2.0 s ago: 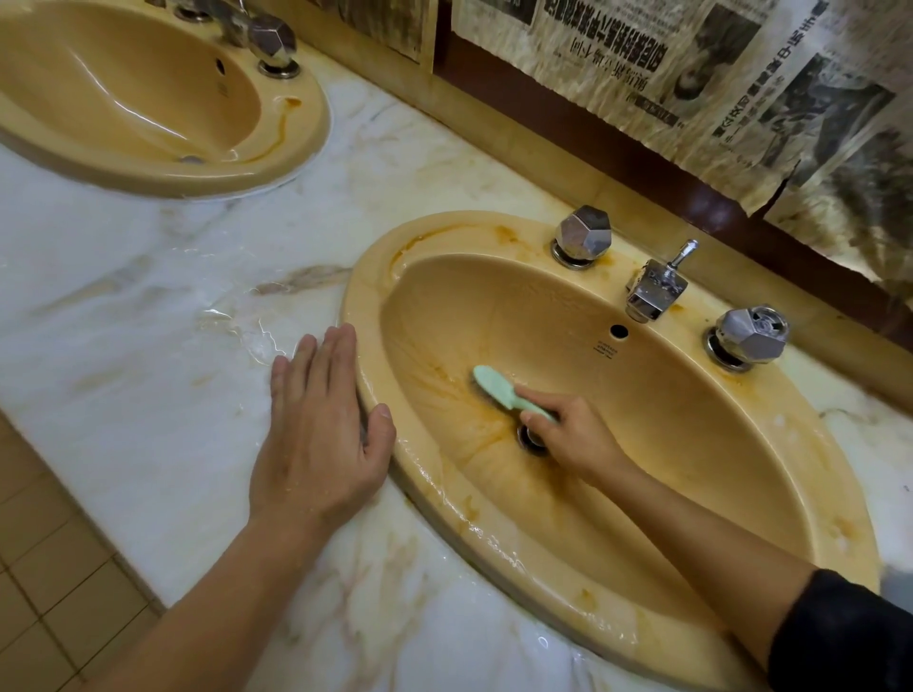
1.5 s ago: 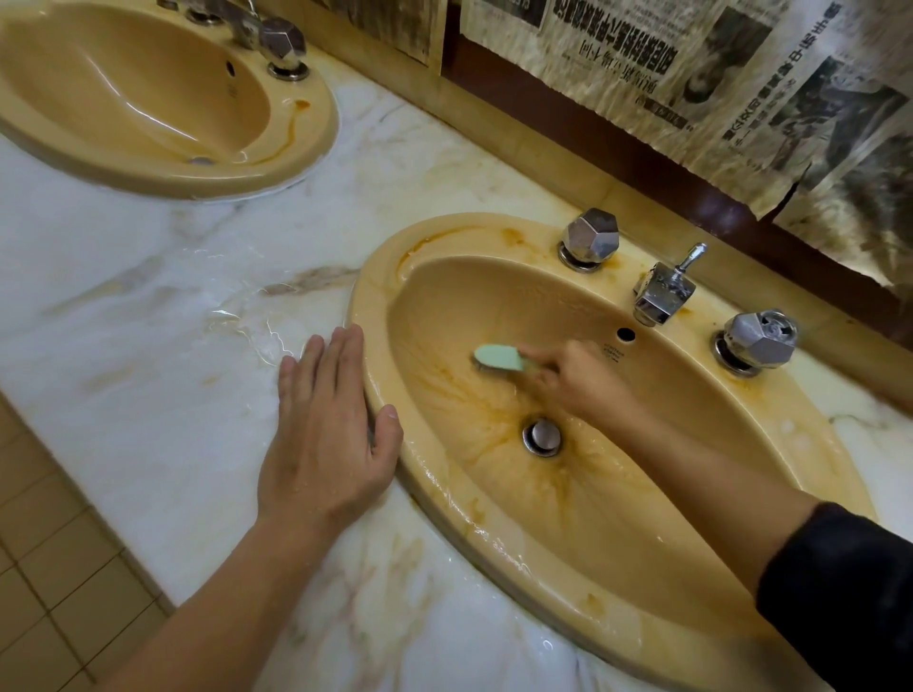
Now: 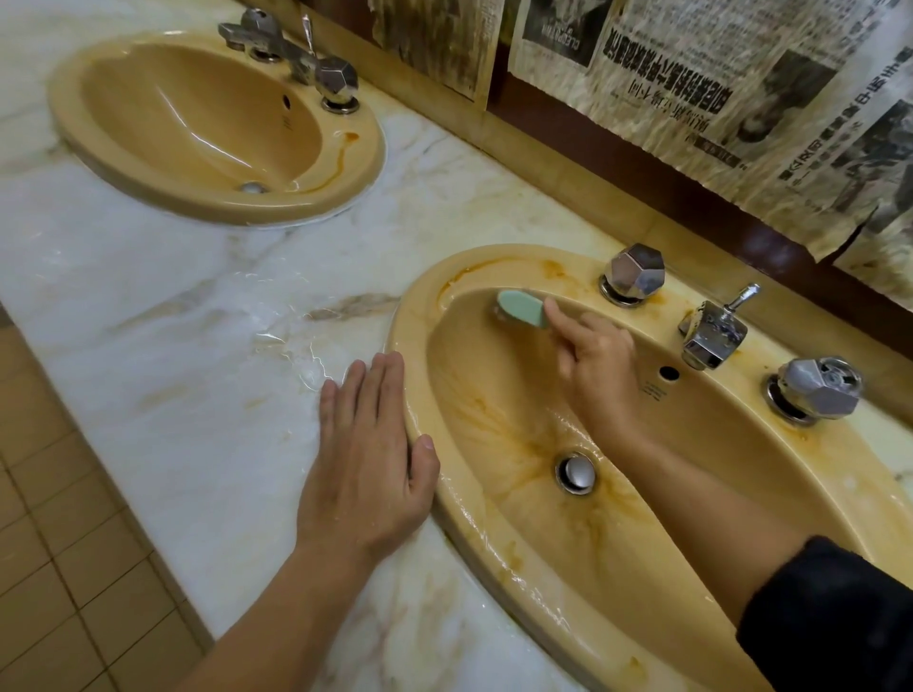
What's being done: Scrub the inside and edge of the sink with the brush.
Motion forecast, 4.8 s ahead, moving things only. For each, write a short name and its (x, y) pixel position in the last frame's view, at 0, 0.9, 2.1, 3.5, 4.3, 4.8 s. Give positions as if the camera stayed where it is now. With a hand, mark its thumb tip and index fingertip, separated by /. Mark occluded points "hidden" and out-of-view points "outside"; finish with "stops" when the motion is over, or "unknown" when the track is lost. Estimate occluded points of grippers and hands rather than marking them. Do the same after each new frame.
mint green scrub brush: (528, 311) (496, 335) (506, 412) (565, 431) (519, 448) (526, 445)
right hand: (563, 337)/(550, 301) (507, 358)/(509, 332) (521, 426)/(514, 404) (580, 445)/(578, 442) (532, 464)/(528, 469) (536, 459)/(533, 450)

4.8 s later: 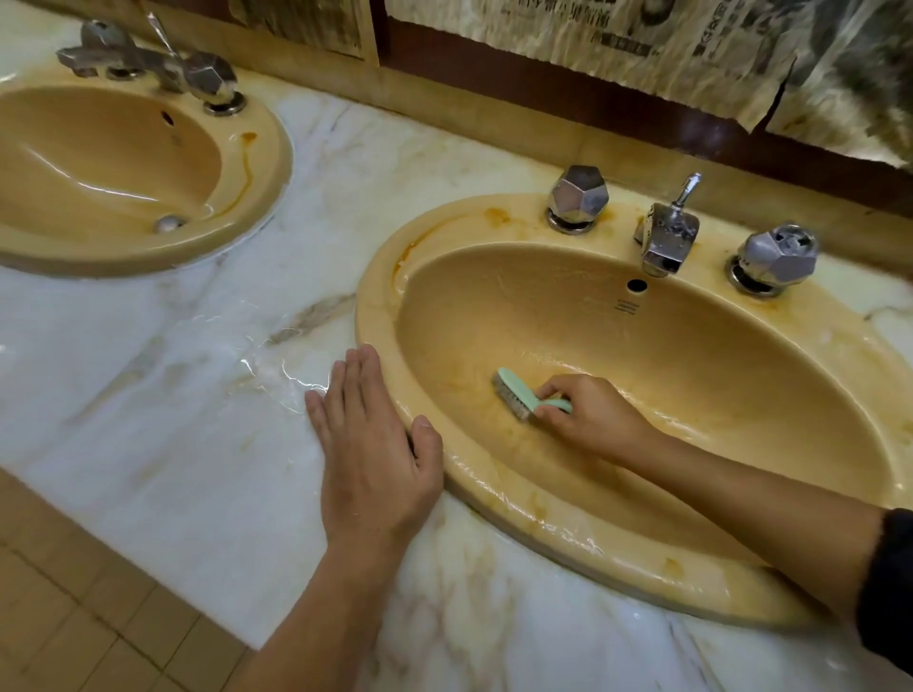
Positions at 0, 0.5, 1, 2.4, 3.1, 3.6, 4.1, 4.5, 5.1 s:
mint green scrub brush: (522, 395) (479, 409) (461, 387) (510, 428) (528, 451) (550, 424) (564, 410) (587, 462) (580, 465)
left hand: (412, 417)/(367, 350) (364, 340)/(347, 287) (376, 349)/(362, 294) (379, 352)/(365, 295) (379, 360)/(360, 308) (427, 437)/(381, 376) (434, 436)/(381, 373) stops
right hand: (535, 405)/(529, 397) (503, 419)/(489, 411) (477, 400)/(469, 395) (522, 441)/(516, 436) (553, 465)/(545, 465) (573, 434)/(563, 433) (586, 420)/(575, 416) (618, 467)/(602, 463) (600, 469)/(591, 467)

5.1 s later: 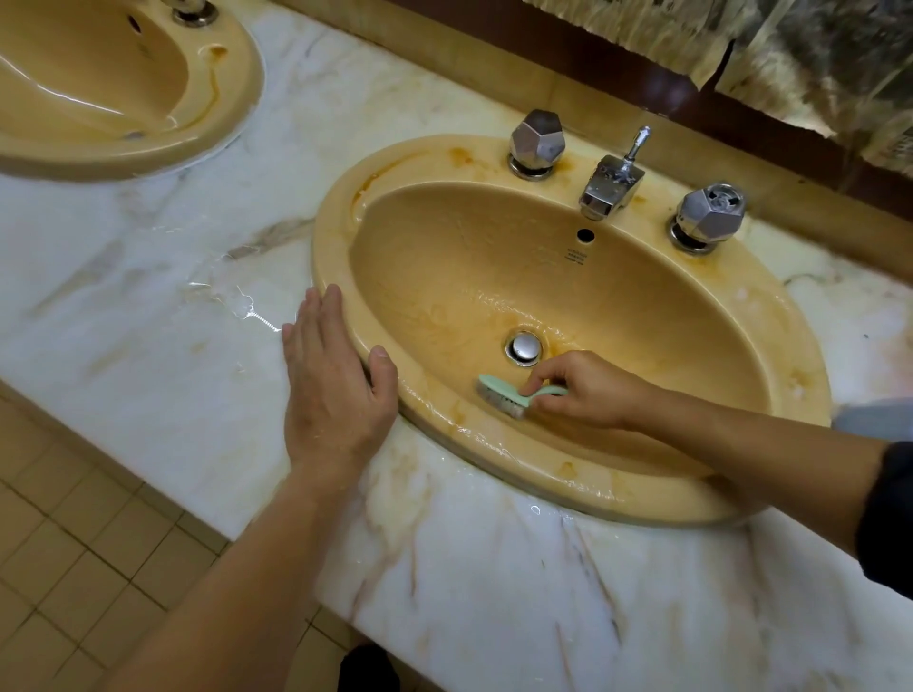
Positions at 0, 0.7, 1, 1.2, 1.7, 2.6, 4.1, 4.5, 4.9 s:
mint green scrub brush: (514, 395) (525, 411) (551, 422) (578, 435) (578, 435) (567, 399) (630, 440) (667, 453) (705, 439)
left hand: (370, 346)/(328, 291) (366, 342)/(328, 289) (378, 370)/(341, 317) (416, 403)/(363, 347) (419, 399)/(364, 342) stops
right hand: (531, 400)/(524, 398) (548, 412)/(540, 412) (578, 426)/(567, 425) (593, 434)/(584, 432) (598, 434)/(587, 432) (584, 404)/(574, 402) (649, 436)/(632, 432) (693, 446)/(676, 446) (726, 437)/(710, 435)

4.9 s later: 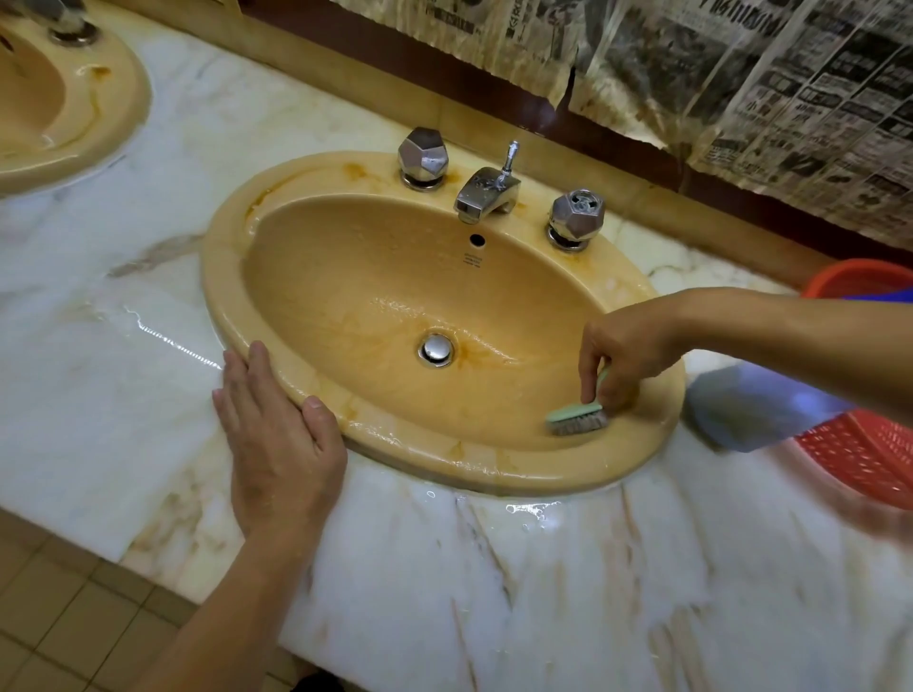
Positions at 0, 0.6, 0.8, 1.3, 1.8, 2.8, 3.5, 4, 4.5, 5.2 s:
mint green scrub brush: (582, 414) (581, 409) (586, 391) (594, 386) (596, 380) (546, 414) (492, 365) (511, 354) (569, 347) (582, 346)
right hand: (597, 410)/(586, 410) (593, 392)/(585, 397) (603, 375)/(602, 383) (612, 377)/(600, 371) (616, 374)/(610, 365) (562, 399)/(563, 398) (506, 363)/(504, 360) (524, 357)/(528, 371) (586, 347)/(592, 360) (597, 344)/(602, 354)

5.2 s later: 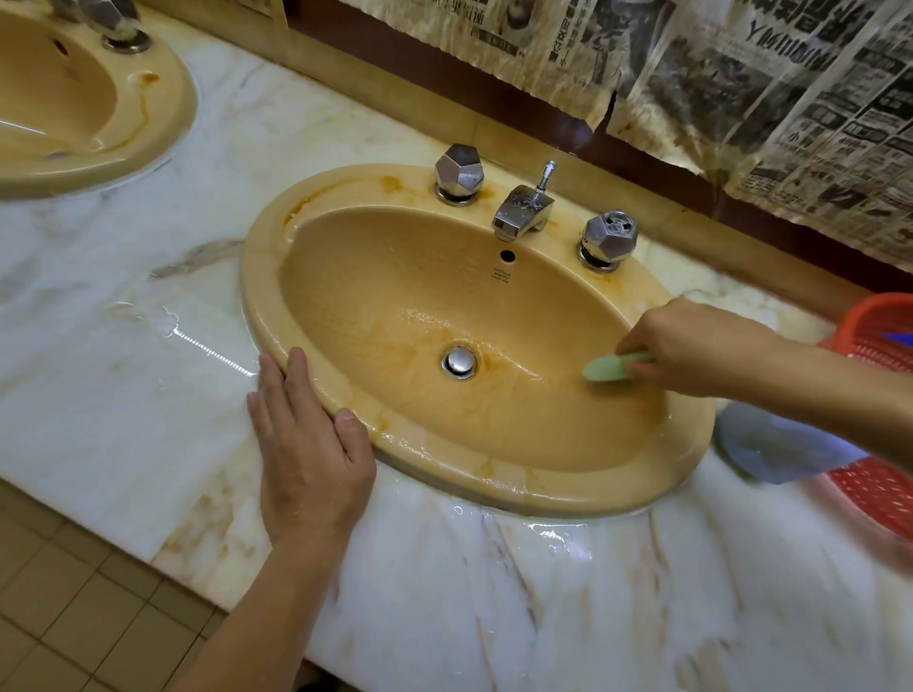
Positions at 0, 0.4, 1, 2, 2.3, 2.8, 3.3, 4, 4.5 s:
mint green scrub brush: (613, 368) (617, 370) (589, 329) (530, 346) (512, 358) (579, 300) (552, 286) (516, 302) (505, 307)
right hand: (630, 367)/(634, 377) (631, 363)/(625, 370) (605, 334)/(595, 335) (544, 352)/(537, 353) (531, 363)/(521, 345) (606, 333)/(588, 303) (579, 309)/(561, 287) (535, 307)/(516, 293) (529, 313)/(512, 298)

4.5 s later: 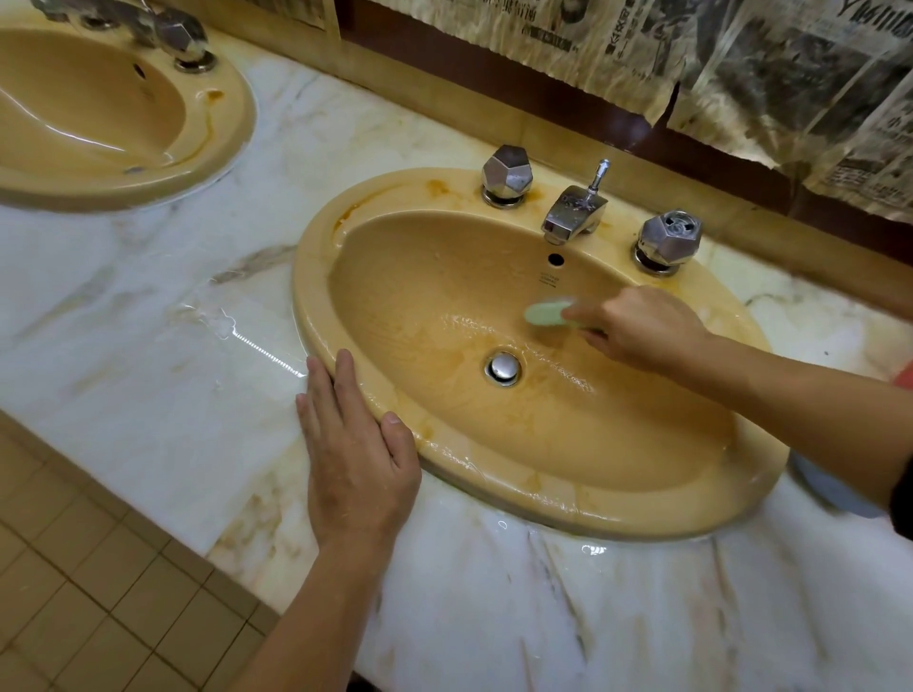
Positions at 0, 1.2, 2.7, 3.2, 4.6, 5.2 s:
mint green scrub brush: (553, 312) (549, 346) (496, 349) (506, 356) (537, 382) (559, 311)
left hand: (378, 414)/(341, 359) (380, 414)/(340, 355) (381, 412)/(340, 354) (382, 411)/(341, 353) (376, 410)/(340, 351) (380, 337)/(369, 304)
right hand: (579, 319)/(560, 304) (569, 354)/(561, 352) (516, 355)/(518, 371) (529, 355)/(532, 369) (556, 380)/(554, 393) (574, 327)/(565, 304)

